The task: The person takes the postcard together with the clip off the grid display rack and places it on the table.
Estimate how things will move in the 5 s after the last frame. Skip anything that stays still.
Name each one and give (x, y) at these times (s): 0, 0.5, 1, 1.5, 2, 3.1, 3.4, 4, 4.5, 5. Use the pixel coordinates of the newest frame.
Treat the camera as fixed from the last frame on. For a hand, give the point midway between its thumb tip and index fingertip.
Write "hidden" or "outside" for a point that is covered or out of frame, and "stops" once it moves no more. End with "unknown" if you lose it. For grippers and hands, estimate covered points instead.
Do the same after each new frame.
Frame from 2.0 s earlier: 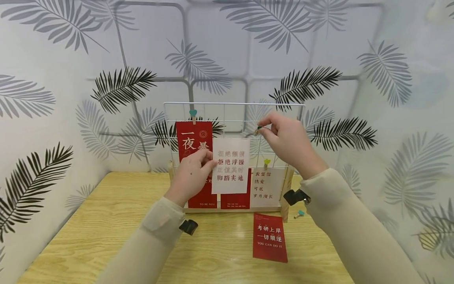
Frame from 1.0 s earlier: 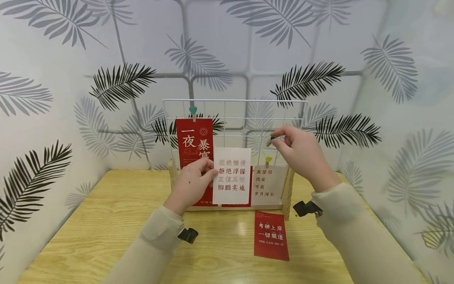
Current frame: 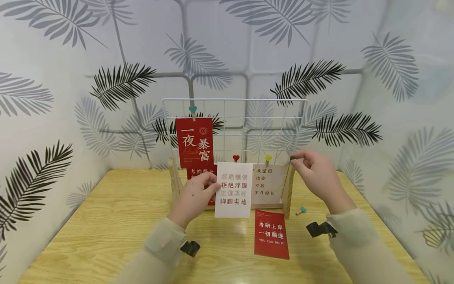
white postcard with four rows of red and grey characters: (233, 190) (234, 195) (234, 200) (232, 205) (234, 214) (236, 227) (236, 232) (235, 235) stops
wooden clip with dark green heart: (290, 160) (296, 169) (298, 179) (300, 187) (304, 196) (308, 210) stops
left hand: (222, 181) (222, 186) (223, 191) (222, 196) (224, 203) (225, 216) (225, 220) (225, 222) (225, 221) (224, 217)
right hand: (286, 158) (292, 167) (294, 175) (296, 181) (299, 188) (304, 203) (304, 205) stops

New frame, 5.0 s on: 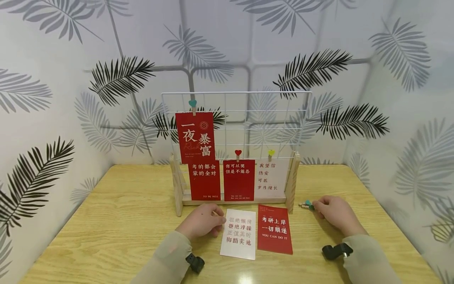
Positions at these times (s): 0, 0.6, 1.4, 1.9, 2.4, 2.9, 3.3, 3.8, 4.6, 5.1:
left hand: (226, 213) (227, 207) (228, 203) (228, 202) (227, 200) (225, 197) (224, 194) (221, 192) (214, 187) (207, 181)
right hand: (310, 202) (307, 195) (300, 189) (298, 187) (293, 185) (285, 182) (276, 179) (268, 174) (263, 166) (259, 162)

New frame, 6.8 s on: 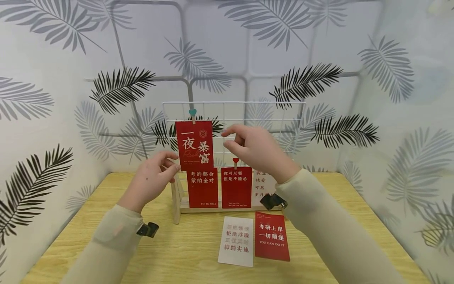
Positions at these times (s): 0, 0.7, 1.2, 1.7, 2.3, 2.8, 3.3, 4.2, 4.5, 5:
left hand: (185, 160) (183, 153) (185, 150) (188, 150) (187, 149) (185, 149) stops
right hand: (225, 141) (207, 124) (196, 116) (195, 117) (197, 116) (198, 117) (198, 118) (202, 117) (204, 116) (208, 116)

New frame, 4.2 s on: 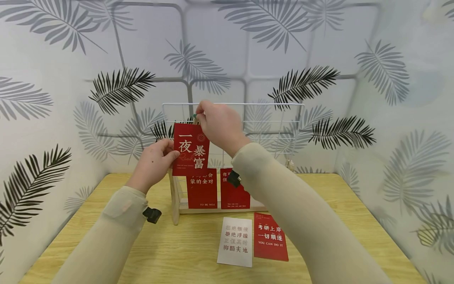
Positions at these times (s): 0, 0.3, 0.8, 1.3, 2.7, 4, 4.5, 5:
red postcard with large characters 一夜暴富: (191, 150) (192, 148) (192, 151) (193, 153) (194, 160) (194, 175) (194, 181) (194, 187)
wooden clip with teal heart: (194, 118) (198, 118) (201, 119) (211, 120) (235, 132) (260, 146) (271, 154) (280, 162)
left hand: (184, 151) (183, 151) (184, 153) (185, 155) (186, 163) (186, 176) (186, 181) (186, 187)
right hand: (202, 118) (204, 117) (208, 117) (217, 119) (238, 130) (262, 143) (272, 151) (279, 159)

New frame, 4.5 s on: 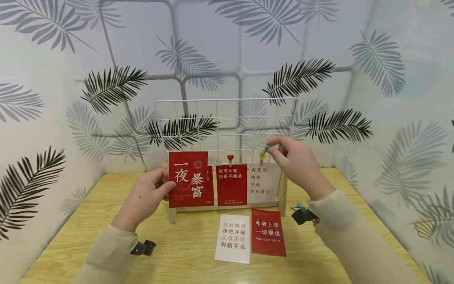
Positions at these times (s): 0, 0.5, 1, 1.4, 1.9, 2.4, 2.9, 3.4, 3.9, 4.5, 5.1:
red postcard with large characters 一夜暴富: (189, 179) (189, 185) (189, 194) (192, 200) (191, 204) (192, 206) (193, 209) (192, 214) (192, 218) (191, 224) (192, 231)
wooden clip with teal heart: (265, 151) (275, 158) (282, 166) (289, 172) (297, 180) (299, 185) (301, 188) (301, 194) (304, 198) (308, 202) (307, 210)
left hand: (181, 179) (181, 186) (183, 193) (185, 197) (184, 201) (186, 203) (186, 206) (186, 209) (187, 212) (186, 219) (186, 225)
right hand: (266, 148) (274, 155) (281, 163) (288, 168) (294, 176) (296, 180) (298, 183) (298, 188) (301, 192) (304, 196) (304, 203)

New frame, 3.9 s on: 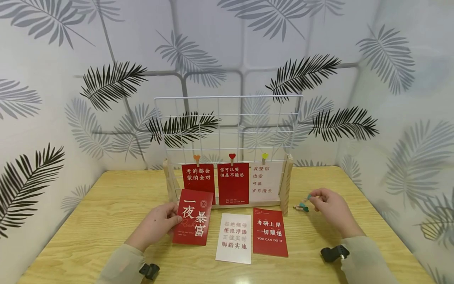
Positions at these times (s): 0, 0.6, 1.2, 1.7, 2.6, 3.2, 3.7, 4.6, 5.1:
red postcard with large characters 一夜暴富: (193, 217) (192, 223) (193, 230) (192, 233) stops
wooden clip with teal heart: (307, 198) (311, 202) (310, 210) (311, 212) stops
left hand: (187, 212) (187, 218) (187, 224) (187, 226) (187, 221) (188, 217) (189, 213) (197, 206) (204, 205)
right hand: (303, 191) (306, 196) (307, 202) (307, 206) (305, 202) (304, 198) (304, 193) (296, 189) (291, 188)

